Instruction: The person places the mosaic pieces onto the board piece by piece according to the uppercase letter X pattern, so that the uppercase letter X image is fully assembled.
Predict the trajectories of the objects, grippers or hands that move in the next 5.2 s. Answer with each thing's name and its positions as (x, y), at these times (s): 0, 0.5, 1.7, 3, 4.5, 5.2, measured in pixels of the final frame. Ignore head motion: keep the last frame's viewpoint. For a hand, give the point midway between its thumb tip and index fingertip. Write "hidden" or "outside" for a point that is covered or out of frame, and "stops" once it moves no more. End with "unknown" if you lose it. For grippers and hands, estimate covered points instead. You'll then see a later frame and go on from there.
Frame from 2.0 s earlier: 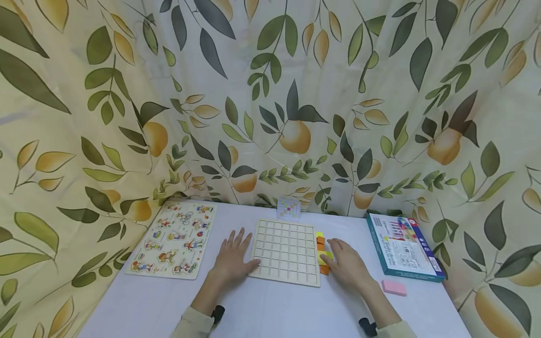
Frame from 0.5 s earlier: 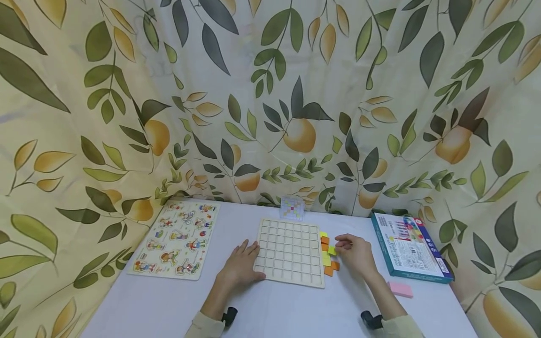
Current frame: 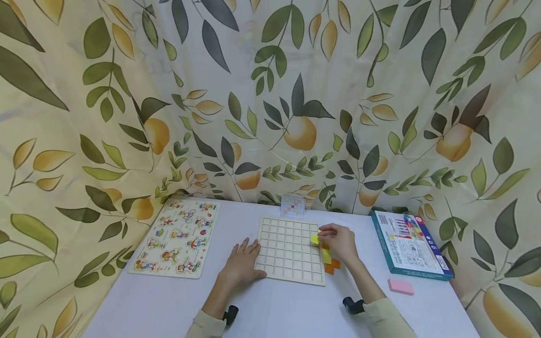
bright yellow square tile: (315, 239) (294, 233) (273, 228) stops
right hand: (329, 234) (308, 226) (285, 222) (308, 225) (339, 254) (335, 247)

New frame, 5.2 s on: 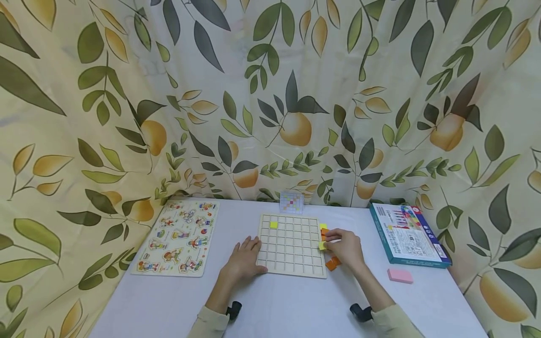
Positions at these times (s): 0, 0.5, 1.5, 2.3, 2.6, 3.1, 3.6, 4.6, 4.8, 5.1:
pale yellow square tile: (321, 245) (303, 237) (281, 232) stops
right hand: (334, 240) (315, 232) (293, 227) (304, 226) (318, 226) (330, 230) (334, 231) (335, 228) (335, 226) (332, 225)

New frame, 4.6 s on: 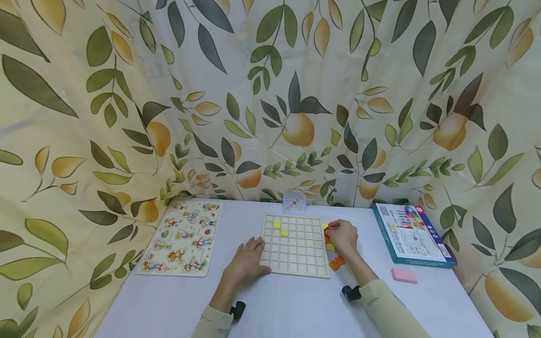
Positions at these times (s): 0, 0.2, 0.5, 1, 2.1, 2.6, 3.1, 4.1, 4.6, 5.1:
red square tile: (327, 231) (327, 231) (324, 228) (303, 236) (293, 240) stops
right hand: (338, 228) (338, 226) (335, 225) (316, 228) (306, 231) (305, 233) (318, 233) (340, 244) (343, 244) (337, 241)

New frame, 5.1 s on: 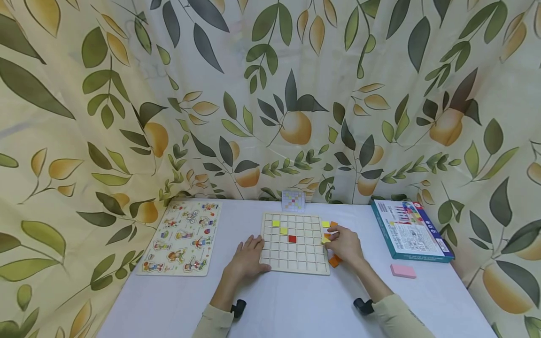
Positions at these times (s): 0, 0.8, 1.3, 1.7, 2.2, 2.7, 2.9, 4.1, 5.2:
pale yellow square tile: (325, 239) (305, 243) (300, 247) stops
bright yellow square tile: (325, 223) (325, 223) (325, 223) (325, 223) (325, 223) (325, 223) (326, 224) (318, 235) (311, 256)
right hand: (336, 238) (315, 239) (310, 242) (312, 244) (327, 228) (336, 222) (336, 222) (329, 228) (320, 251)

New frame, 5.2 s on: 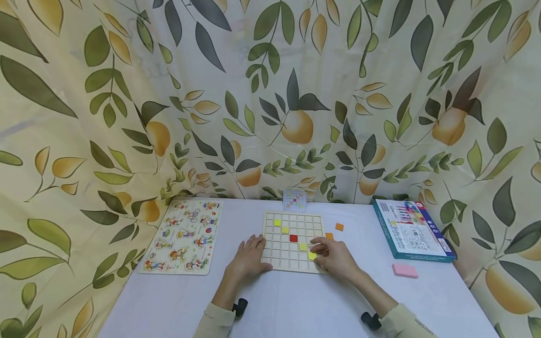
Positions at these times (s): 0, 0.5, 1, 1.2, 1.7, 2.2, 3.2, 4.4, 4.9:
orange square tile: hidden hidden (336, 261) (336, 263) (334, 257) (326, 241) (311, 224) stops
right hand: (322, 250) (334, 246) (344, 257) (345, 260) (344, 250) (335, 234) (320, 220) (322, 221) (329, 225)

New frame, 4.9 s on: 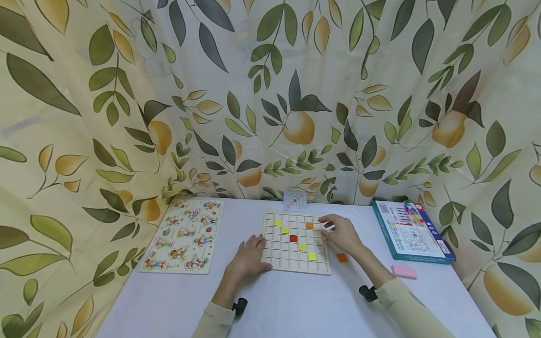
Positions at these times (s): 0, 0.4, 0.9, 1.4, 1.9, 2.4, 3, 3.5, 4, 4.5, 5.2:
orange square tile: (342, 257) (342, 257) (342, 257) (341, 258) (340, 256) (334, 248) (318, 238) (308, 232) (302, 232) stops
right hand: (329, 225) (337, 236) (343, 256) (348, 255) (347, 249) (340, 241) (325, 231) (316, 226) (311, 226) (321, 224) (339, 232)

